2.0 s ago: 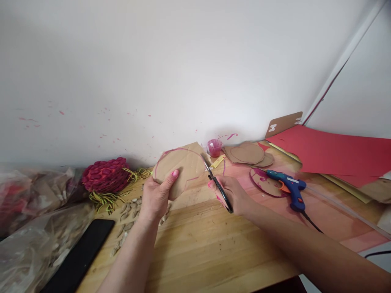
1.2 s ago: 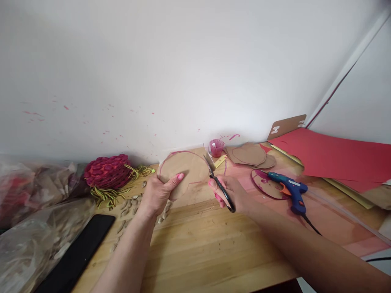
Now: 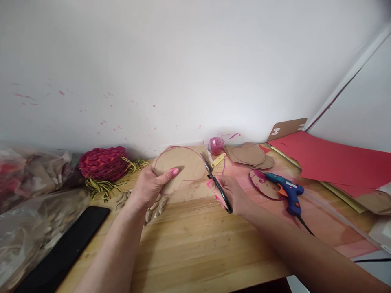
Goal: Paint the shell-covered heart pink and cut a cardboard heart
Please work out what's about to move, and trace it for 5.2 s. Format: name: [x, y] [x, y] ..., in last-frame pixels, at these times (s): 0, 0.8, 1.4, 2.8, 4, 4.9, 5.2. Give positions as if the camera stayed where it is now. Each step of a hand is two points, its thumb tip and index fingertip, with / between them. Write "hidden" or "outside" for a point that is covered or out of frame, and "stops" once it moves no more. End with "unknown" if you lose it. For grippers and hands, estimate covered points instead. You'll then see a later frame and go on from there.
cardboard piece with pink heart outline: [181, 168] [176, 170] [180, 174] [180, 178] [176, 179] stops
left hand: [181, 170]/[175, 158] [173, 164]/[170, 159] [178, 168]/[176, 163] [181, 173]/[179, 168] [176, 173]/[174, 165] [183, 176]/[181, 172] [183, 175]/[180, 171]
right hand: [205, 182]/[218, 192] [200, 188]/[216, 195] [205, 183]/[218, 195] [203, 190]/[217, 196] stops

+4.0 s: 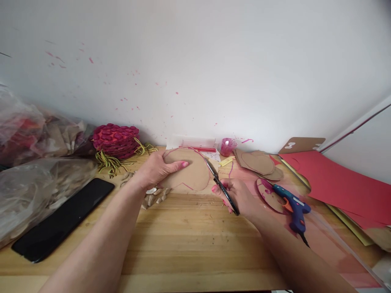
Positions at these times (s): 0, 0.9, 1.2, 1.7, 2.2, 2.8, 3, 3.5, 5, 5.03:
cardboard piece with pink heart outline: [186, 170] [190, 173] [189, 172] [188, 173] [187, 174] [186, 176] [189, 180] [187, 181] [189, 188] [189, 188]
left hand: [189, 164]/[185, 156] [195, 168]/[192, 164] [195, 167]/[191, 163] [194, 167]/[190, 164] [193, 169]/[188, 164] [193, 171]/[190, 166] [197, 175]/[194, 171] [192, 160]/[186, 167] [194, 163]/[186, 174] [194, 163]/[186, 174]
right hand: [210, 188]/[224, 196] [208, 188]/[222, 195] [210, 186]/[224, 197] [209, 189]/[226, 198] [210, 191]/[223, 198] [210, 193]/[222, 199] [210, 191]/[224, 199] [207, 193]/[224, 200] [207, 197]/[220, 203] [207, 197]/[221, 203]

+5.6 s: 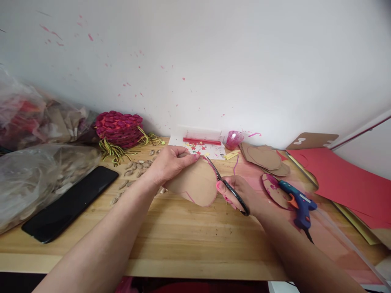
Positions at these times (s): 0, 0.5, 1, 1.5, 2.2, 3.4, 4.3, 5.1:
cardboard piece with pink heart outline: [194, 180] [193, 179] [193, 180] [195, 180] [195, 181] [193, 185] [193, 189] [198, 194]
left hand: [200, 156]/[189, 165] [201, 155]/[189, 164] [200, 155]/[190, 164] [200, 156]/[190, 165] [201, 155]/[190, 164] [203, 162]/[192, 169] [205, 167]/[186, 170] [211, 172]/[199, 177]
right hand: [212, 186]/[229, 196] [212, 186]/[230, 195] [211, 186]/[231, 193] [212, 186]/[224, 194] [212, 187]/[230, 197] [211, 189]/[229, 196] [209, 192]/[227, 197] [211, 189]/[222, 190]

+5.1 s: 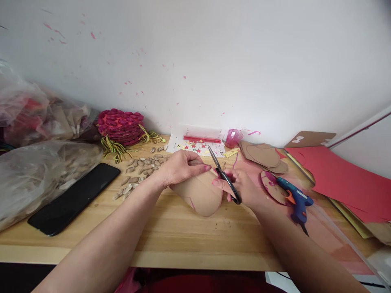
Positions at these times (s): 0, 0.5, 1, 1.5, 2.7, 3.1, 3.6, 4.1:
cardboard piece with pink heart outline: [199, 190] [210, 160] [201, 159] [196, 154] stops
black-handled scissors: [224, 176] [242, 163] [235, 164] [229, 174] stops
left hand: [212, 168]/[199, 173] [219, 166]/[217, 162] [213, 159]/[206, 152] [208, 152]/[199, 147] stops
right hand: [211, 185]/[221, 186] [225, 162]/[228, 169] [223, 163]/[225, 173] [216, 173]/[227, 182] [216, 174]/[231, 183] [216, 171]/[232, 182] [215, 172]/[227, 183] [215, 171]/[226, 182]

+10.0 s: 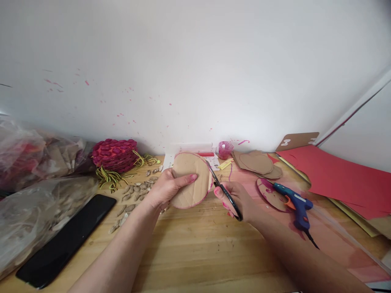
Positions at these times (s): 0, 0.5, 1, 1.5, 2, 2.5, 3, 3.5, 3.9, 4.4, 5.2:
cardboard piece with pink heart outline: [191, 180] [193, 181] [193, 181] [191, 180] [191, 181] [192, 185] [192, 184] [190, 189] [191, 188] [187, 189] [189, 194]
left hand: [198, 176]/[196, 173] [201, 179]/[199, 176] [200, 178]/[198, 175] [200, 179]/[196, 176] [198, 174]/[197, 175] [201, 178]/[198, 181] [200, 178]/[197, 179] [199, 185]/[196, 187] [200, 186]/[197, 187] [197, 187]/[193, 186] [199, 193]/[198, 190]

